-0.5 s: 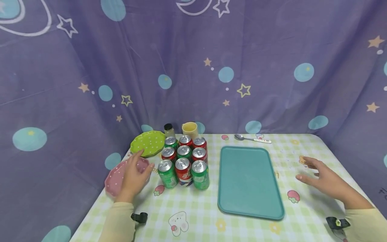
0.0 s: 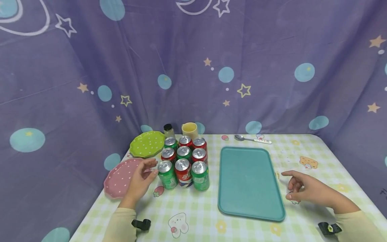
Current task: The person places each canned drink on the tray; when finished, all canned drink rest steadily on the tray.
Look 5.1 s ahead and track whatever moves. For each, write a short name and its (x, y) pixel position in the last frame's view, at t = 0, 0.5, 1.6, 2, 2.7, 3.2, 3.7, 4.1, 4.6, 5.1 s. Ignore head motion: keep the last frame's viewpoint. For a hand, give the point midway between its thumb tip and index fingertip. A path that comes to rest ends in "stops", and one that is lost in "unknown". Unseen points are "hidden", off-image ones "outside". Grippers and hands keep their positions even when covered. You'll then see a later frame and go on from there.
green Sprite can: (167, 175) (167, 175) (167, 175) (166, 175) (155, 165) (167, 143) (206, 137) (236, 143) (253, 150) (259, 152)
left hand: (152, 165) (158, 168) (164, 172) (163, 172) (150, 162) (161, 140) (202, 133) (233, 139) (250, 145) (257, 148)
right hand: (279, 184) (277, 192) stops

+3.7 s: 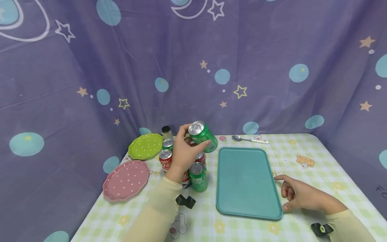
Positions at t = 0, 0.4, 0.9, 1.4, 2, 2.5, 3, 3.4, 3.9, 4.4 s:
green Sprite can: (203, 137) (232, 142) (249, 149) (256, 152) (261, 153) stops
left hand: (198, 133) (229, 138) (247, 145) (254, 148) (259, 148) (257, 147) (244, 148) (199, 156) (155, 161) (159, 165)

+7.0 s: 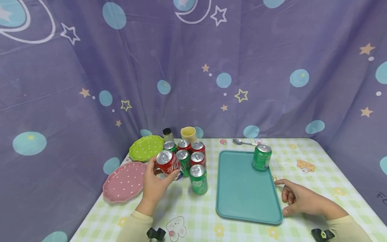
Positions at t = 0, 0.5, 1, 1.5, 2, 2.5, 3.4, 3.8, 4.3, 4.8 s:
red cola can with blue pattern: (169, 165) (191, 155) (226, 153) (237, 156) (243, 156) stops
left hand: (167, 163) (188, 153) (224, 150) (234, 153) (240, 154) (241, 152) (241, 152) (240, 151) (233, 147) (207, 159)

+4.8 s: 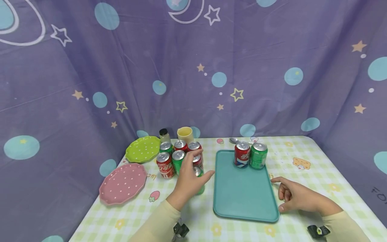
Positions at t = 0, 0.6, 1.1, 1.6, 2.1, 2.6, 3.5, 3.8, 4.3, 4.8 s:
green Sprite can: (198, 180) (198, 180) (195, 180) (195, 180) (195, 180) (194, 180) (216, 168) (224, 161) (227, 155) (226, 154)
left hand: (203, 159) (191, 170) (191, 176) (191, 176) (191, 176) (191, 175) (211, 163) (219, 156) (221, 151) (221, 149)

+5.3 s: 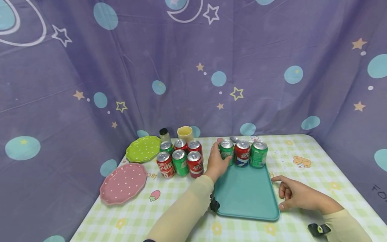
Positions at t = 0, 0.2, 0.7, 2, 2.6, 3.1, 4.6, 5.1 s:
red Coca-Cola can: (165, 165) (165, 165) (165, 165) (165, 165) (165, 164) (165, 165) (156, 158) (170, 152)
left hand: (221, 148) (221, 148) (219, 143) (159, 158) (162, 163) (162, 163) (152, 157) (167, 151)

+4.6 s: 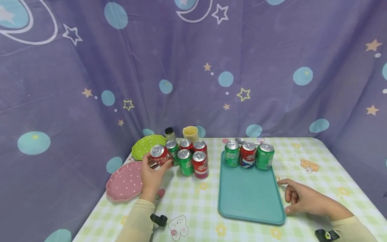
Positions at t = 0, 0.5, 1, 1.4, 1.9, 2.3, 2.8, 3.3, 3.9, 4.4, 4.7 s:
red Coca-Cola can: (161, 157) (176, 152) (211, 152) (234, 158) (254, 167) (262, 168) (266, 168) stops
left hand: (158, 156) (173, 150) (210, 151) (232, 157) (251, 164) (259, 165) (263, 166) unknown

